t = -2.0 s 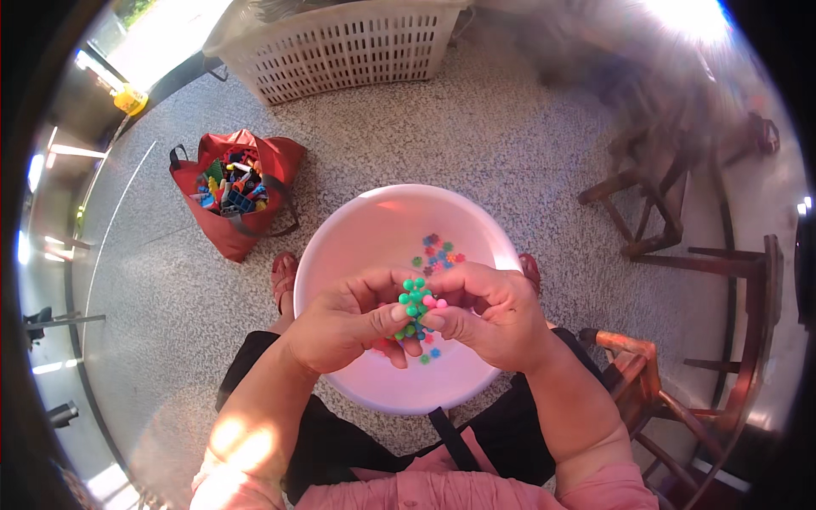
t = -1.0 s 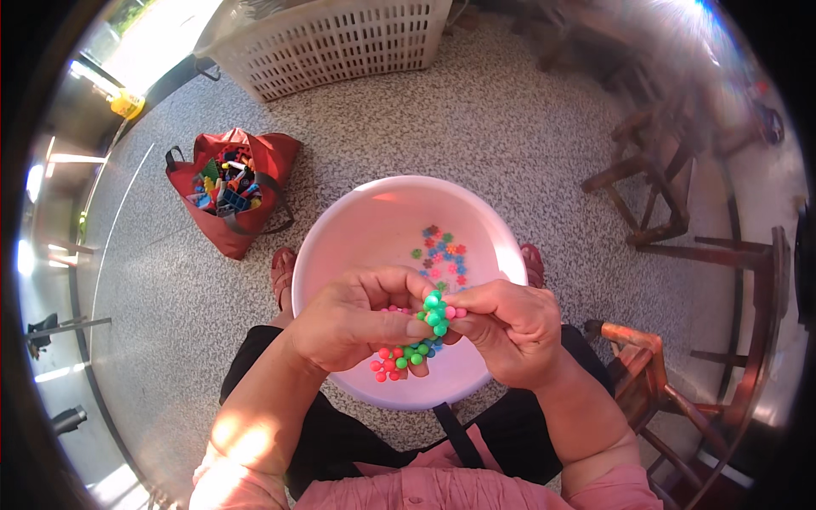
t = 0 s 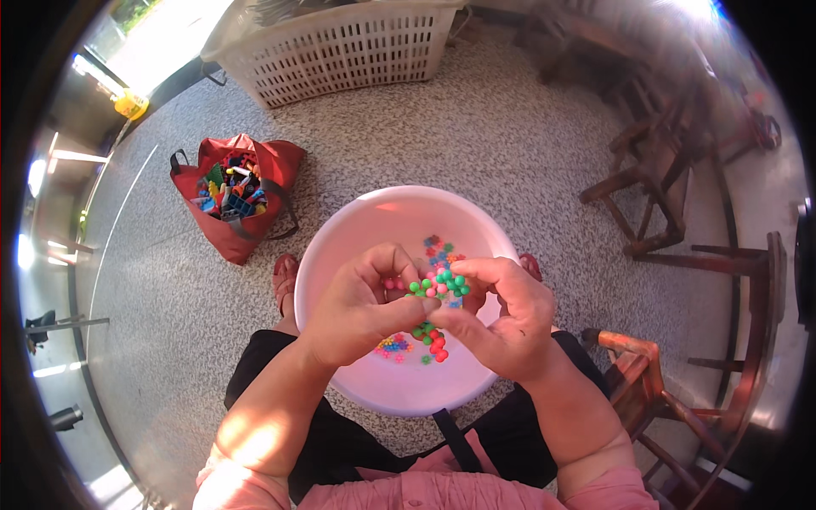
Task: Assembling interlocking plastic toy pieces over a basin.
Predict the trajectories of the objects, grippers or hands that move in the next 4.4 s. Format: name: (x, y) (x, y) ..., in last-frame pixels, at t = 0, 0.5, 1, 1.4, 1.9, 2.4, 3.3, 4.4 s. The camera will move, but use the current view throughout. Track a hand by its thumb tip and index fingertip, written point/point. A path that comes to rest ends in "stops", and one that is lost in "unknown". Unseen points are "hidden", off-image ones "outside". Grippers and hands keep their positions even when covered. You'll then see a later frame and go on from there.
green, pink, blue and red toy piece cluster: (427, 306) (418, 323) (417, 329) (414, 330) (421, 312) (419, 319) (426, 311) (288, 267)
left hand: (426, 303)/(416, 287) (430, 305)/(436, 283) (424, 304)/(428, 294) (422, 312)/(436, 302) (427, 315)/(434, 293) (418, 321)/(440, 292) (426, 318)/(439, 291) (274, 246)/(303, 219)
right hand: (448, 305)/(460, 277) (486, 296)/(480, 282) (448, 313)/(451, 295) (490, 299)/(483, 292) (444, 306)/(441, 291) (476, 285)/(465, 280) (504, 273)/(483, 270) (465, 303)/(463, 294)

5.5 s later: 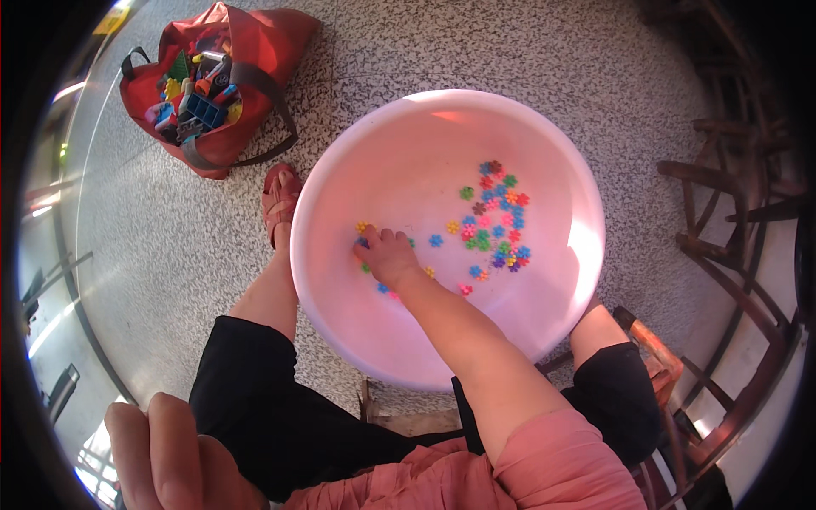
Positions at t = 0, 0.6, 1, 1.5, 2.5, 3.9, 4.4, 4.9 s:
purple, pink and yellow toy piece chain: (363, 242) (429, 401) (509, 507) (566, 447) (506, 436) (221, 474) (241, 487) (190, 341)
left hand: (123, 456)/(147, 481) (232, 461)/(260, 445) outside/(515, 464) (558, 485)/(572, 433) outside/(581, 493) outside outside/(222, 495) (129, 433)/(151, 430)
right hand: (375, 257)/(365, 247) (435, 281)/(430, 282) outside/(505, 472) (608, 483)/(621, 456) (619, 509)/(606, 481) (497, 209)/(515, 174) (450, 225)/(455, 208) (453, 242)/(455, 230)

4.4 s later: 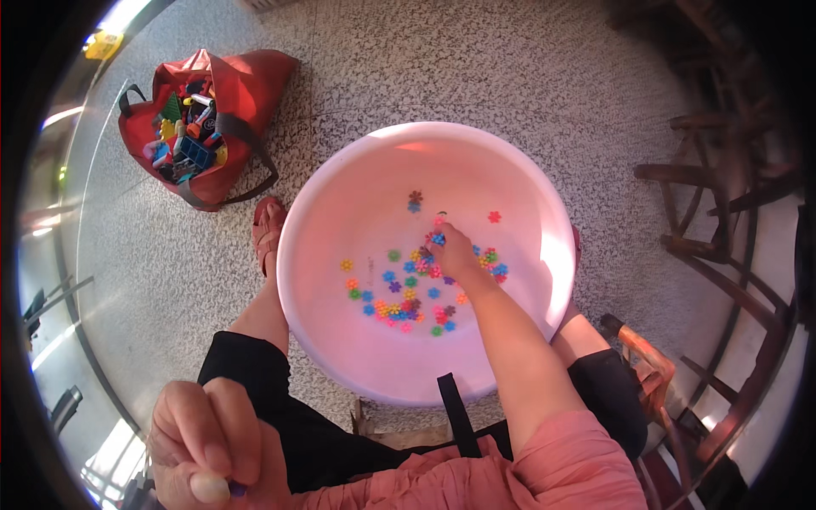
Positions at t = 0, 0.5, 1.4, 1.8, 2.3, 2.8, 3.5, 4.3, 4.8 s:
purple, pink and yellow toy piece chain: (236, 488) (188, 438) (208, 451) (272, 387) (410, 407) (443, 411) (413, 356) hidden hidden
handful of yellow, purple and orange toy pieces: hidden hidden (410, 355) (441, 352) (517, 436) (525, 423) (505, 317) hidden hidden
left hand: (204, 470)/(202, 443) (140, 397)/(158, 389) (160, 397)/(185, 400) (289, 369)/(326, 338) (452, 431)/(458, 388) (497, 429)/(494, 392) (410, 350)/(427, 308) (237, 434)/(232, 407) (263, 463)/(261, 423)
right hand: (431, 247)/(434, 231) (432, 264)/(434, 252) (408, 361)/(402, 354) (431, 354)/(420, 337) (541, 428)/(490, 382) (523, 435)/(492, 394) (501, 328)/(489, 290) (453, 239)/(469, 224) (395, 324)/(394, 312)

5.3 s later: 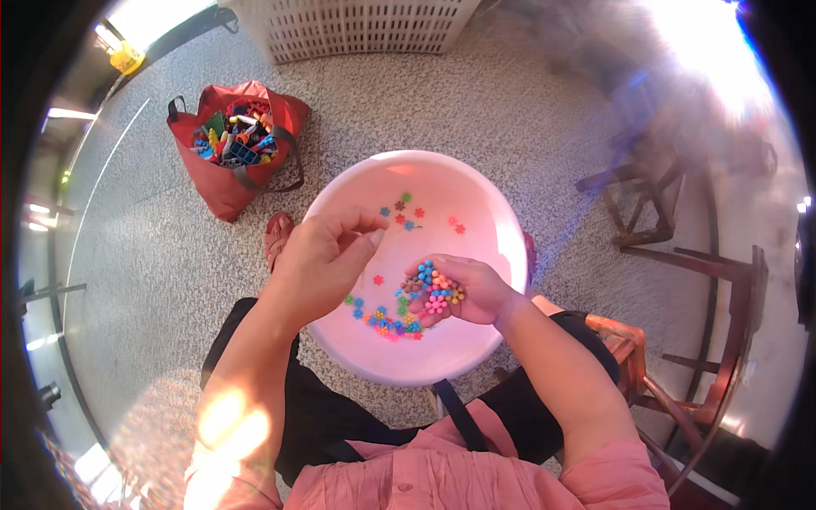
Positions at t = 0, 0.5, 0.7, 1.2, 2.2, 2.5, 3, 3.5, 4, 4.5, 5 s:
handful of blue, orange and pink toy pieces: (435, 288) (455, 289) (469, 269) (499, 273) (475, 261) (474, 255) (465, 252) (435, 240) hidden hidden hidden
left hand: (378, 235)/(382, 226) (447, 269)/(444, 256) (452, 258)/(446, 250) (452, 260)/(453, 250) (453, 240)/(449, 238) (473, 275)/(462, 258) (464, 249)/(458, 240) (443, 230)/(447, 223) (365, 172)/(373, 162) (281, 200)/(269, 205) (299, 230)/(283, 228)
right hand: (439, 258)/(411, 271) (457, 267)/(427, 260) (472, 257)/(445, 251) (501, 272)/(470, 245) (483, 255)/(459, 240) (489, 249)/(474, 241) (483, 247)/(470, 251) (491, 253)/(472, 246) (493, 274)/(492, 264) (401, 206)/(409, 211) (391, 349)/(393, 329)

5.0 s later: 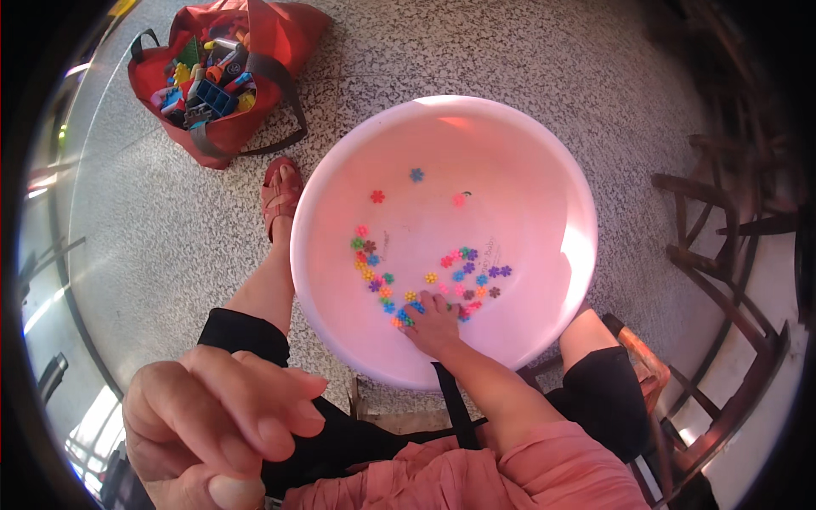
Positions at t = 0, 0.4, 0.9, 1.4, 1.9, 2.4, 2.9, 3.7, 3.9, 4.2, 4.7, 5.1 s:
blue and green toy piece chain: hidden hidden (534, 344) (570, 298) (598, 393) (641, 415) (652, 402) (611, 453) (611, 446) (619, 444) (619, 444) (629, 426)
handful of blue, orange and purple toy pieces: (414, 310) (438, 308) (549, 361) (595, 349) (633, 411) (674, 459) (682, 430) (669, 439) (669, 439) (664, 451) (660, 460) (660, 453)
left hand: (252, 493)/(216, 441) (275, 490)/(290, 446) (533, 369)/(546, 321) (580, 318)/(577, 284) (621, 376)/(615, 358) (657, 409)/(656, 384) (658, 402)/(660, 377) (606, 471)/(634, 410) (607, 465)/(636, 402) (615, 456)/(631, 396) (619, 443)/(627, 394) (630, 409)/(637, 375)
right hand: (406, 331)/(411, 307) (433, 278)/(425, 285) (561, 332)/(528, 306) (636, 299)/(586, 288) (673, 377)/(638, 358) (703, 442)/(688, 426) (712, 400)/(705, 390) (668, 441)/(661, 418) (660, 448)/(653, 424) (632, 462)/(652, 436) (637, 458)/(657, 444) (640, 442)/(666, 434)

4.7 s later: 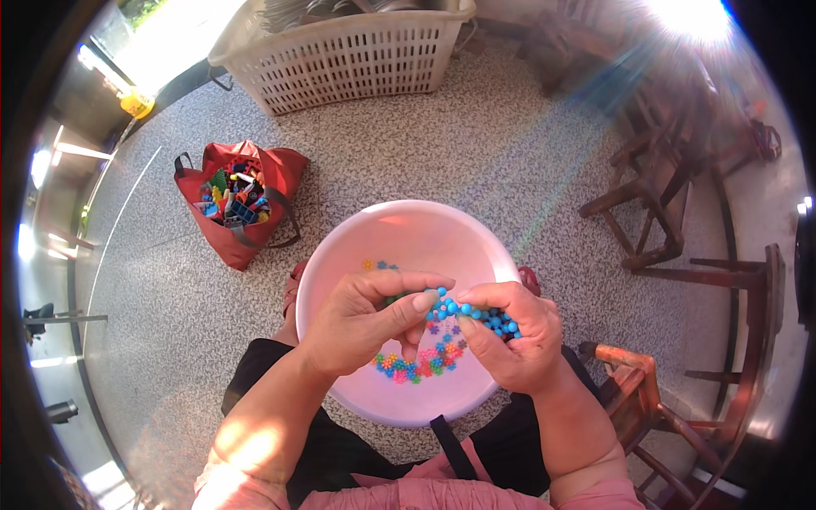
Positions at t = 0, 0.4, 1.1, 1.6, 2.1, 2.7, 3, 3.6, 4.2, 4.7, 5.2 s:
blue and green toy piece chain: (440, 307) (448, 300) (428, 291) (427, 299) (427, 307) (430, 308) (432, 308) (427, 302) (417, 303) (415, 309) (417, 312)
handful of blue, orange and purple toy pieces: (500, 324) (499, 321) (499, 318) (502, 308) (510, 307) (506, 333) (501, 339) (497, 323) (490, 317) (494, 323) (509, 331)
left hand: (432, 301)/(446, 289) (435, 285)/(454, 281) (419, 274)/(437, 275) (416, 292)/(437, 277) (423, 315)/(439, 280) (437, 326)/(445, 290) (434, 322)/(445, 293) (422, 313)/(437, 280) (409, 303)/(425, 287) (424, 328)/(432, 293) (433, 341)/(433, 300)
right hand: (466, 319)/(468, 300) (469, 313)/(466, 290) (490, 280)/(471, 271) (499, 284)/(476, 268) (498, 290)/(483, 283) (469, 327)/(471, 303) (469, 321)/(471, 296) (463, 330)/(455, 299) (490, 274)/(465, 276) (490, 300)/(473, 290) (476, 325)/(475, 301)

